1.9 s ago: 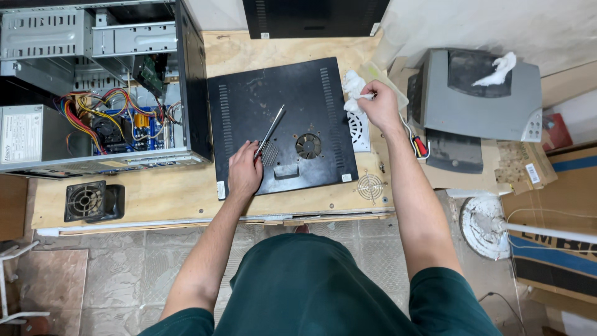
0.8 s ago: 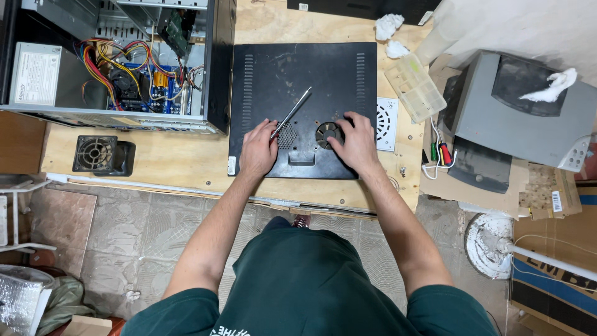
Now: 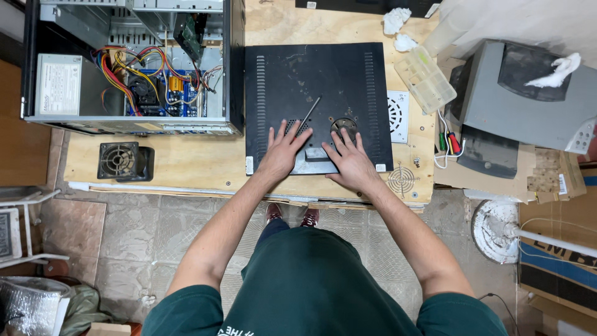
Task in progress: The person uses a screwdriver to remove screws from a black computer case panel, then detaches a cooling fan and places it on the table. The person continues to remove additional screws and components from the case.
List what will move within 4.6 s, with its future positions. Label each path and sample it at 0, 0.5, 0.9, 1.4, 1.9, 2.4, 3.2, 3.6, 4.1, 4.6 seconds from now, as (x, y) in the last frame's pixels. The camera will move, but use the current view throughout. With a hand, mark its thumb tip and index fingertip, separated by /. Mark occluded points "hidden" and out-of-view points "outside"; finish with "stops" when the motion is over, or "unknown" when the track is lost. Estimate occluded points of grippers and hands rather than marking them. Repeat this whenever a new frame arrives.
black case side panel with round fan hole: (317, 107) (324, 85) (324, 80) (323, 79) (315, 80) stops
red-handled screwdriver: (301, 125) (303, 109) (304, 102) (303, 99) (296, 103) (296, 106) (294, 103) (298, 112) (297, 132) (295, 145)
dusty black cooling fan with wire: (343, 130) (342, 137) (341, 142) (334, 150) (357, 168) (385, 122) (376, 143) (357, 117) (345, 135) (350, 141)
left hand: (296, 145)/(307, 128) (303, 150)/(314, 123) (303, 141)/(316, 116) (304, 138)/(315, 115) (293, 141)/(305, 118) (292, 138)/(305, 121) (293, 131)/(303, 116) (293, 139)/(303, 127) (296, 148)/(290, 129) (299, 162)/(284, 145)
right hand: (326, 179)/(323, 143) (341, 146)/(356, 128) (328, 153)/(355, 131) (331, 169)/(344, 159) (362, 193)/(367, 180) (385, 163)/(391, 137) (396, 207)/(374, 152) (363, 159)/(372, 133) (351, 165)/(358, 146) (357, 173)/(364, 154)

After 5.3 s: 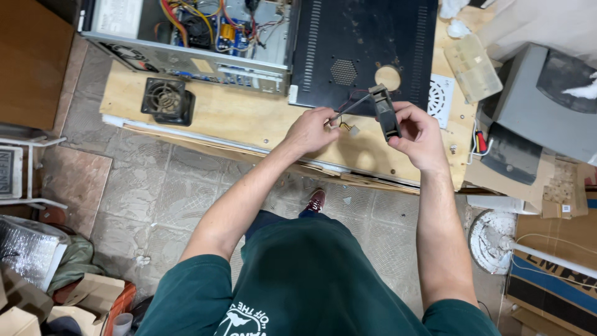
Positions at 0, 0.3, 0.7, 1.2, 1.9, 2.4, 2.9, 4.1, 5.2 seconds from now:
red-handled screwdriver: (342, 111) (241, 100) (129, 104) (116, 93) (155, 91) (149, 89) (119, 83) (383, 111) (396, 149)
dusty black cooling fan with wire: (385, 113) (298, 106) (194, 110) (169, 97) (174, 94) (173, 93) (151, 91) (142, 93) (142, 93)
left hand: (340, 130)/(331, 125) (243, 123)/(243, 117) (138, 126)/(140, 123) (127, 113)/(122, 109) (158, 112)/(152, 98) (154, 112)/(149, 99) (132, 104)/(120, 92) (372, 123)/(375, 118) (378, 152)/(379, 142)
right hand: (385, 138)/(393, 125) (296, 128)/(308, 118) (188, 131)/(203, 122) (170, 117)/(176, 109) (177, 113)/(177, 102) (175, 116)/(182, 103) (170, 108)/(174, 97) (354, 138)/(358, 131) (387, 150)/(390, 144)

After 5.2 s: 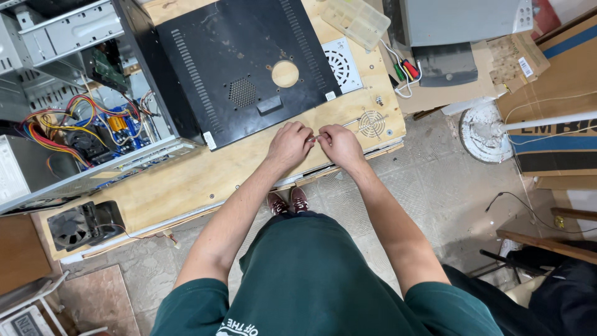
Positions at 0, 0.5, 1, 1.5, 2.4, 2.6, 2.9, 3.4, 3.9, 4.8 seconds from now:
red-handled screwdriver: (328, 132) (314, 138) stops
left hand: (313, 144)/(310, 135) (295, 145)/(292, 138) (304, 141)/(292, 136) stops
right hand: (320, 138)/(320, 131) (312, 125)/(310, 119) (372, 86)/(370, 82) (370, 88)/(368, 86) (376, 86)/(371, 87) (371, 83)/(366, 81) (363, 87)/(360, 88) (373, 74)/(363, 71) (378, 76)/(370, 72) (380, 80)/(371, 75)

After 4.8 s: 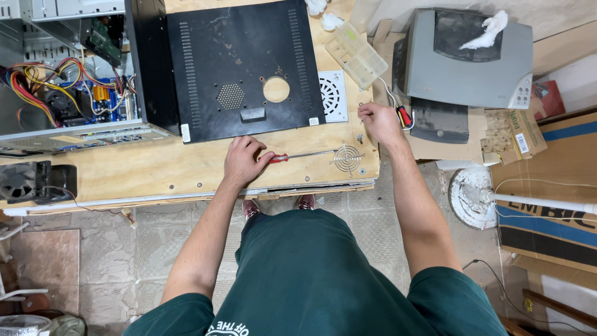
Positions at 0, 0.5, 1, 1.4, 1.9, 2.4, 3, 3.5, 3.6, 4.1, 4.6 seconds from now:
black case side panel with round fan hole: (245, 69) (245, 69) (242, 68) (243, 67) (240, 62) (251, 46) outside outside outside outside outside
left hand: (274, 153)/(265, 150) (253, 131)/(251, 136) (231, 128)/(237, 131) (232, 126)/(240, 129) (243, 125)/(231, 109) (233, 72)/(220, 55) outside outside outside outside outside
right hand: (364, 119)/(357, 112) (302, 114)/(299, 107) (275, 129)/(274, 116) (254, 141)/(256, 101) (251, 125)/(252, 83) (249, 77)/(265, 59) outside outside outside outside outside

